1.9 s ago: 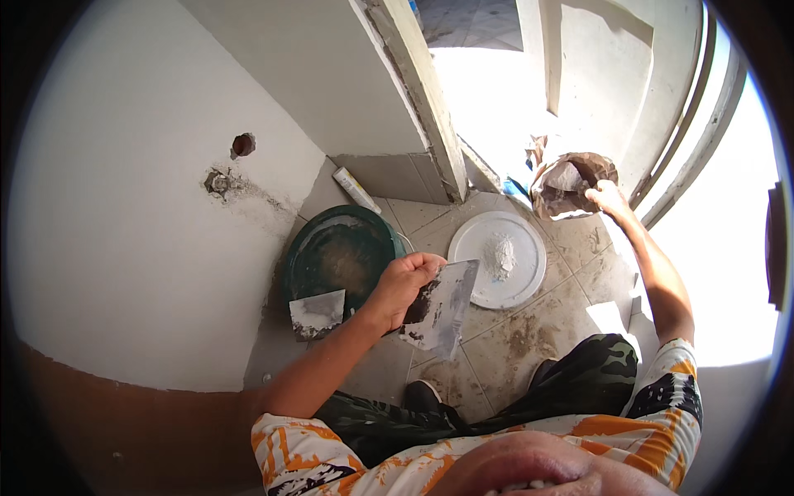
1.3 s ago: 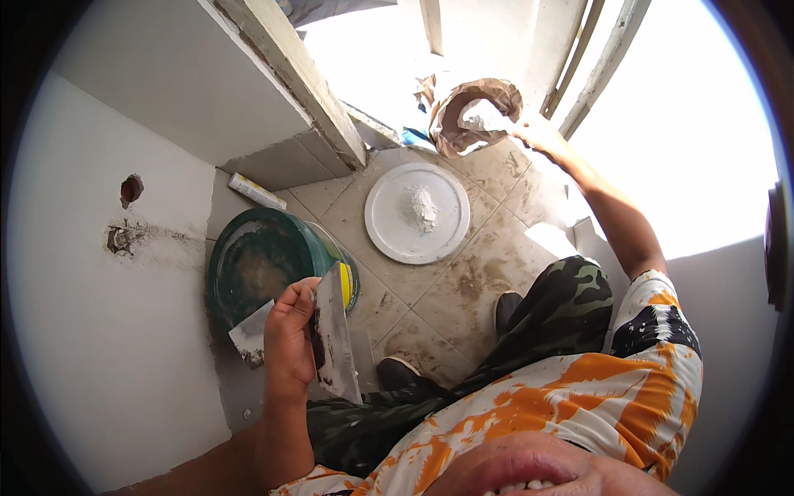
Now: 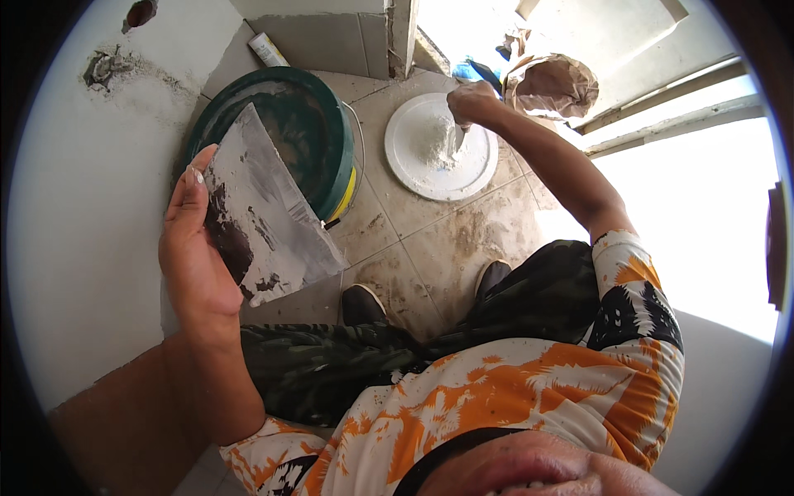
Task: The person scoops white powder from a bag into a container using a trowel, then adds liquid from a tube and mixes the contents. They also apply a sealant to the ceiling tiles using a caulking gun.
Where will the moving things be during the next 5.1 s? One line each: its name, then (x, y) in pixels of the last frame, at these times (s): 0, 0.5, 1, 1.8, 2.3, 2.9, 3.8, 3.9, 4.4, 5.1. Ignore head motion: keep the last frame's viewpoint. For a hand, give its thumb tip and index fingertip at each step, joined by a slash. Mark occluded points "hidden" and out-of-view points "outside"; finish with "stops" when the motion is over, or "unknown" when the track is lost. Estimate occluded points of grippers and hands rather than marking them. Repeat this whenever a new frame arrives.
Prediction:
wide metal scraper blade: (267, 211) (247, 196) (228, 232) (233, 252) (242, 207) (253, 204) (252, 196) (246, 204) (249, 199) (205, 246)
putty knife with handle: (459, 134) (578, 116) hidden hidden hidden (558, 96) (475, 140) (456, 139) (484, 127) hidden
left hand: (190, 172)/(216, 150) (200, 163)/(219, 143) (193, 198)/(208, 174) (194, 231)/(194, 203) (205, 186)/(212, 160) (206, 188)/(218, 160) (193, 190)/(205, 160) (188, 198)/(199, 169) (190, 193)/(202, 162) (171, 236)/(173, 211)
right hand: (468, 126)/(468, 114) (592, 118)/(594, 132) (511, 79)/(514, 76) (506, 101)/(507, 98) (522, 86)/(525, 86) (570, 111)/(568, 110) (490, 143)/(494, 145) (471, 138)/(473, 136) (503, 125)/(507, 129) (494, 74)/(496, 68)

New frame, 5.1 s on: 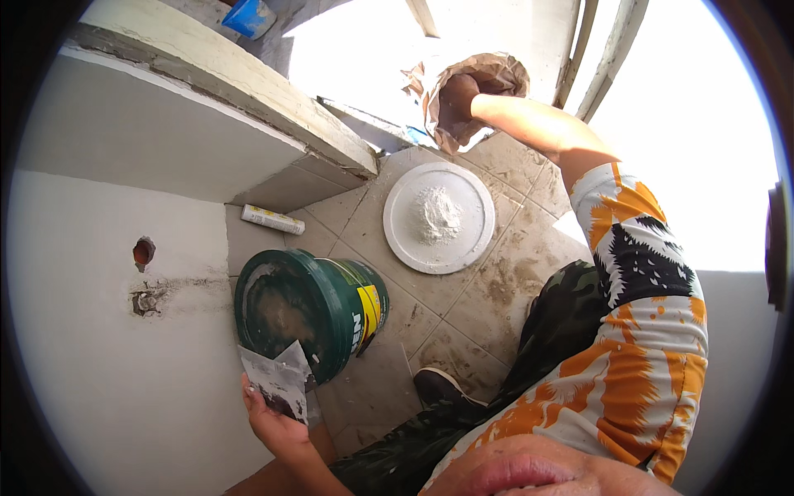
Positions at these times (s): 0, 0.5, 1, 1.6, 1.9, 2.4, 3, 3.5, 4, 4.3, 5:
wide metal scraper blade: (275, 386) (282, 392) (291, 396) (285, 342) (288, 350) (297, 343) (300, 338) (297, 346) (293, 348) (285, 346) (286, 401)
putty knife with handle: hidden hidden hidden hidden (484, 98) (516, 105) (472, 187) (449, 196) (458, 184) (519, 106) hidden
left hand: (249, 388)/(246, 370) (258, 392)/(256, 376) (263, 393)/(258, 374) (253, 346)/(249, 325) (252, 355)/(248, 332) (257, 346)/(255, 325) (252, 349)/(251, 327) (246, 357)/(243, 334) (247, 358)/(245, 335) (251, 352)/(249, 331) (262, 398)/(255, 380)
right hand: (453, 110)/(453, 102) (474, 124)/(474, 120) (481, 123)/(481, 119) (483, 98)/(487, 95) (504, 100)/(510, 95) (544, 100)/(550, 101) (482, 181)/(487, 175) (438, 177)/(438, 173) (469, 170)/(473, 167) (538, 101)/(548, 112) (468, 106)/(465, 100)

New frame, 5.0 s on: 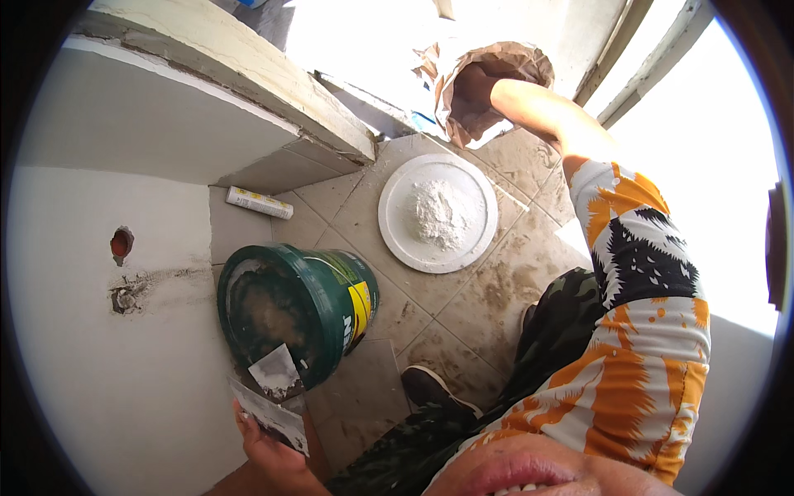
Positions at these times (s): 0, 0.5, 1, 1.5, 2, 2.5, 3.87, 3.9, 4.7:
wide metal scraper blade: (270, 417) (268, 407) (265, 405) (262, 359) (257, 343) (272, 338) (411, 233) (430, 221) (417, 216)
putty knife with handle: hidden hidden hidden (487, 89) (516, 113) (462, 189) (465, 215) (464, 218) (475, 222)
left hand: (246, 415)/(237, 394) (240, 407)/(235, 387) (232, 406)/(226, 385) (233, 366)/(229, 341) (227, 356)/(222, 334) (233, 354)/(230, 331) (413, 248)/(410, 246) (435, 237)/(428, 232) (394, 240)/(400, 236)
right hand: (467, 105)/(464, 99) (475, 111)/(471, 108) (469, 104)/(463, 102) (501, 94)/(507, 100) (538, 111)/(533, 114) (472, 182)/(479, 179) (481, 235)/(476, 221) (476, 237)/(470, 222) (493, 246)/(481, 226)

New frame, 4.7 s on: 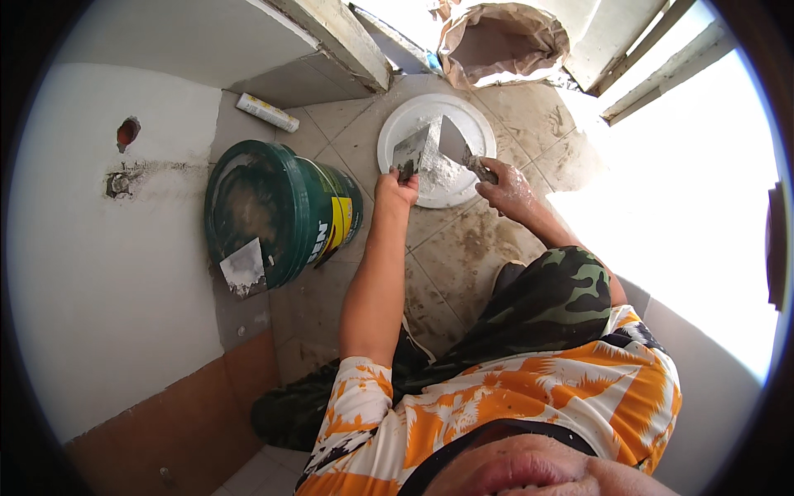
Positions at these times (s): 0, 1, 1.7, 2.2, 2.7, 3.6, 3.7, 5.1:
wide metal scraper blade: (417, 149) (290, 189) (294, 194) (287, 192) (209, 285) (221, 270) (222, 269) (227, 266)
putty knife with handle: (469, 159) (489, 154) (489, 154) (489, 154) (479, 142) (450, 128) (455, 135) (444, 137)
paper bag of white powder: (502, 46) (504, 44) (487, 13) (486, 28) stops
left hand: (390, 166)/(397, 163) (249, 188)/(261, 192) (256, 204)/(264, 203) (243, 201)/(258, 200) (169, 291)/(175, 280) (180, 280)/(190, 270) (181, 279)/(189, 268) (187, 276)/(193, 261)
right hand: (481, 186)/(475, 166) (532, 79)/(550, 38) outside (496, 25)/outside (500, 163)/(490, 147) (481, 130)/(463, 126) (485, 135)/(468, 133) (472, 148)/(458, 139)

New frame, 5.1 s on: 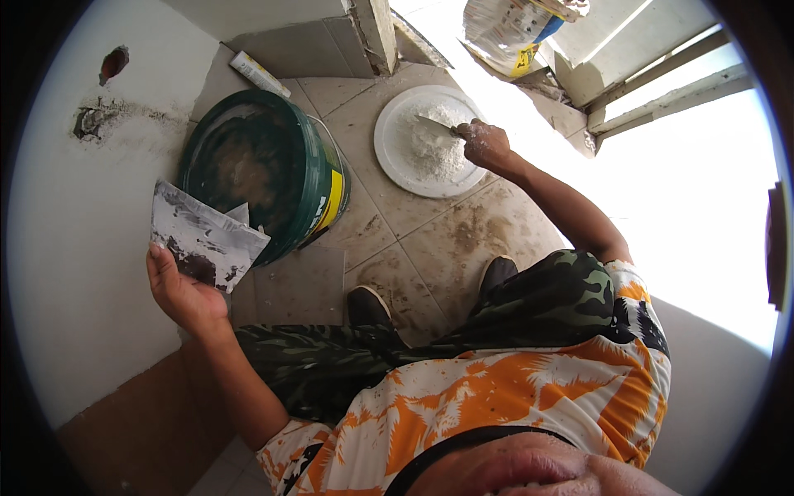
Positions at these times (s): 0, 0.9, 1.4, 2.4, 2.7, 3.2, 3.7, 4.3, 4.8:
wide metal scraper blade: (203, 237) (214, 220) (216, 217) (210, 226) (324, 173) (463, 135) (456, 134) (419, 143) (413, 203)
putty knife with handle: (447, 128) (454, 126) (458, 135) (478, 127) (496, 155) (501, 177) (493, 177) (510, 164) (514, 177)
left hand: (153, 244)/(161, 227) (164, 222)/(172, 205) (167, 219)/(177, 203) (169, 226)/(176, 211) (300, 179)/(286, 164) (466, 146)/(467, 136) (456, 149)/(457, 137) (393, 154)/(404, 155) (375, 193)/(380, 190)
right hand: (473, 142)/(459, 132) (479, 122)/(461, 120) (484, 130)/(471, 132) (488, 152)/(479, 145) (485, 181)/(489, 169) (471, 185)/(478, 180) (482, 170)/(467, 177) (505, 171)/(506, 171) (504, 198)/(510, 186)

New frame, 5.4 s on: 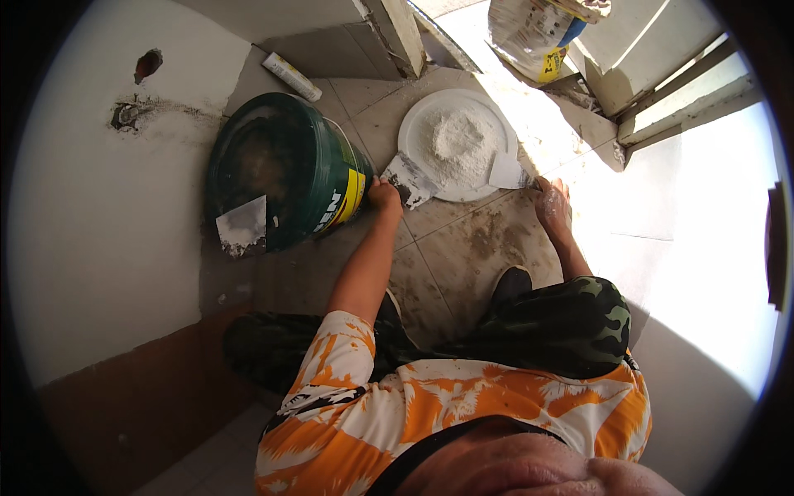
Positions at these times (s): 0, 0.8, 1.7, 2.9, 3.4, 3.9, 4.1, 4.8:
putty knife with handle: (524, 179) (512, 142) (512, 142) hidden hidden hidden hidden hidden
white and yellow tube: (292, 76) (299, 67) (183, 32) hidden hidden hidden hidden (90, 417)
left hand: (384, 179)/(379, 176) (273, 53)/(266, 48) (160, 46)/(155, 47) unknown
right hand: (539, 194)/(538, 178) (548, 206)/(551, 217) (587, 312)/(594, 324) unknown

